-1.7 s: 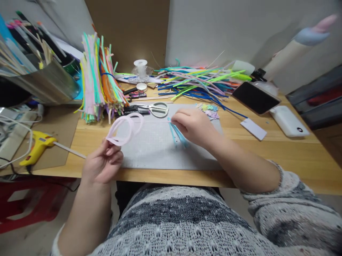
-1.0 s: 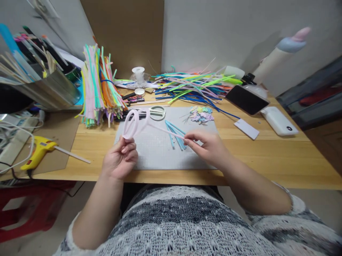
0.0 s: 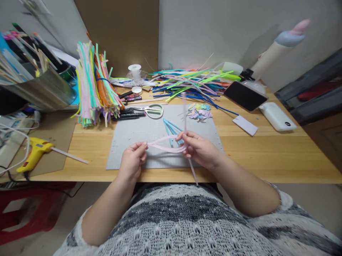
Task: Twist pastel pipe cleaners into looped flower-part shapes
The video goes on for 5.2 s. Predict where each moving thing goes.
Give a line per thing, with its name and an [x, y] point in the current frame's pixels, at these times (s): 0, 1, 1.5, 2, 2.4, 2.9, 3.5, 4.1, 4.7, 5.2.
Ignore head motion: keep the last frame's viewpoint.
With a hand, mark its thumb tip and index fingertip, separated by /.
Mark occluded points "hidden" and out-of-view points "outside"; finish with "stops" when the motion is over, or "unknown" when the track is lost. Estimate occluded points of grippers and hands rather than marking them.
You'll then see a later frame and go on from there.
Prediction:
looped pink pipe cleaner bundle: [166, 144] [163, 146] [162, 150] [167, 144] [167, 146] [166, 147] [160, 155] [166, 153] [167, 147] [167, 147]
single pink pipe cleaner: [186, 142] [183, 144] [185, 151] [194, 144] [201, 140] [204, 139] hidden hidden hidden hidden
left hand: [150, 144]/[147, 147] [145, 141]/[142, 146] [144, 144]/[138, 149] [147, 146]/[144, 151] [146, 147]/[143, 152] [143, 146]/[141, 149] [173, 130]/[170, 129] [180, 139]/[176, 141] [170, 130]/[168, 133] [172, 133]/[166, 132]
right hand: [181, 135]/[177, 140] [178, 143]/[172, 146] [192, 151]/[183, 152] [195, 150]/[185, 140] [199, 130]/[196, 144] [217, 114]/[210, 131] [164, 143]/[166, 157] [176, 162]/[172, 157] [170, 136]/[168, 147] [170, 137]/[169, 146]

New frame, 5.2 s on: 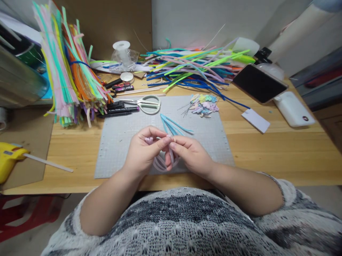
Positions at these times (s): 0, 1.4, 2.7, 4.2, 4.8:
looped pink pipe cleaner bundle: [165, 158] [165, 158] [152, 150] [151, 157] [147, 170]
left hand: [172, 139]/[164, 137] [174, 141]/[170, 140] [120, 116]/[120, 122] [137, 122]/[128, 127] [145, 124]/[137, 124]
right hand: [169, 145]/[167, 155] [172, 142]/[171, 152] [201, 145]/[193, 159] [177, 244]/[167, 248] outside

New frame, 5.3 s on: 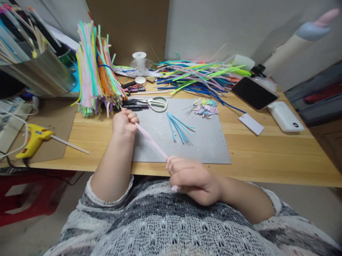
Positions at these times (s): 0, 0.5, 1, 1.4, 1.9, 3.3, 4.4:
looped pink pipe cleaner bundle: [152, 141] [170, 133] [183, 123] [183, 118] [182, 121] [179, 129] [180, 133]
left hand: [127, 110]/[124, 112] [143, 130]/[136, 132] [161, 122]/[166, 115] [182, 124]/[177, 128] [177, 128]/[177, 127] [181, 130]/[184, 137] [182, 133]/[181, 140]
right hand: [179, 189]/[177, 198] [243, 96]/[236, 119] [224, 54]/[225, 79] [224, 75]/[230, 80] [217, 93]/[218, 107] [189, 119]/[189, 118] [184, 131]/[186, 121]

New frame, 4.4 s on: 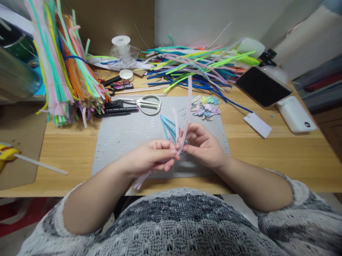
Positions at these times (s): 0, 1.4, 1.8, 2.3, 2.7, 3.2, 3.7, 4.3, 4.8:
looped pink pipe cleaner bundle: [176, 152] [179, 157] [178, 164] [179, 162] [176, 146] [178, 160] [179, 150] [181, 156] [176, 151]
left hand: [179, 151]/[178, 159] [181, 158]/[174, 163] [181, 166]/[177, 171] [181, 163]/[172, 168] [170, 155]/[174, 154] [180, 162]/[178, 173] [175, 156]/[174, 162] [183, 160]/[179, 169] [174, 146]/[180, 159]
right hand: [182, 150]/[184, 137] [182, 161]/[178, 161] [190, 168]/[177, 165] [185, 164]/[177, 165] [177, 145]/[177, 151] [183, 163]/[178, 170] [179, 152]/[179, 156] [183, 159]/[181, 167] [180, 147]/[183, 150]

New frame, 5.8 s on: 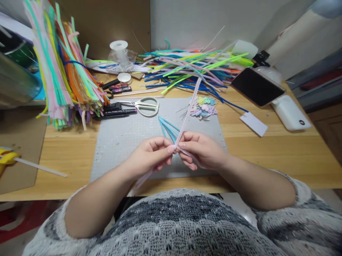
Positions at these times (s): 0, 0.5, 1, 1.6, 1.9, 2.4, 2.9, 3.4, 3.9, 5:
looped pink pipe cleaner bundle: [175, 146] [176, 147] [173, 149] [173, 147] [173, 147] [168, 149] [168, 149] [170, 147] [169, 149] [161, 174]
left hand: [177, 148]/[172, 154] [176, 148]/[174, 153] [180, 155]/[177, 158] [178, 151]/[174, 153] [179, 149]/[173, 151] [179, 154]/[175, 155] [180, 150]/[173, 151] [179, 149]/[176, 152] [178, 151]/[172, 156] [177, 149]/[182, 158]
right hand: [177, 144]/[180, 150] [181, 147]/[179, 145] [178, 157]/[175, 152] [177, 150]/[171, 146] [177, 149]/[175, 143] [175, 154]/[172, 149] [176, 149]/[174, 148] [182, 142]/[180, 141] [180, 149]/[175, 144] [180, 151]/[176, 149]

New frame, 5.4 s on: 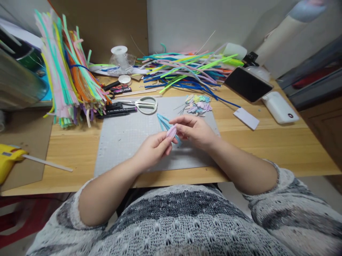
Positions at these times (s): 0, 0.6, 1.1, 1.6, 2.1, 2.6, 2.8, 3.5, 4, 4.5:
looped pink pipe cleaner bundle: [169, 137] [174, 135] [179, 140] [184, 132] [152, 124] [153, 132] stops
light blue pipe cleaner bundle: [166, 125] [166, 125] [166, 125] [166, 125] [166, 125] [166, 125] [166, 127] [175, 126] [172, 131] [172, 134]
left hand: [175, 137]/[177, 144] [177, 139]/[177, 149] [177, 148]/[175, 158] [179, 146]/[175, 159] [157, 141]/[155, 148] [148, 136]/[144, 143] [160, 114]/[157, 111] [166, 114]/[167, 111] [168, 123]/[167, 119] [169, 124]/[163, 123]
right hand: [175, 127]/[171, 125] [176, 123]/[179, 125] [182, 133]/[185, 136] [191, 118]/[196, 121] [179, 117]/[179, 118] [168, 134]/[171, 129] [172, 131]/[174, 131] [182, 107]/[166, 132] [166, 133]/[166, 136] [166, 135]/[169, 143]

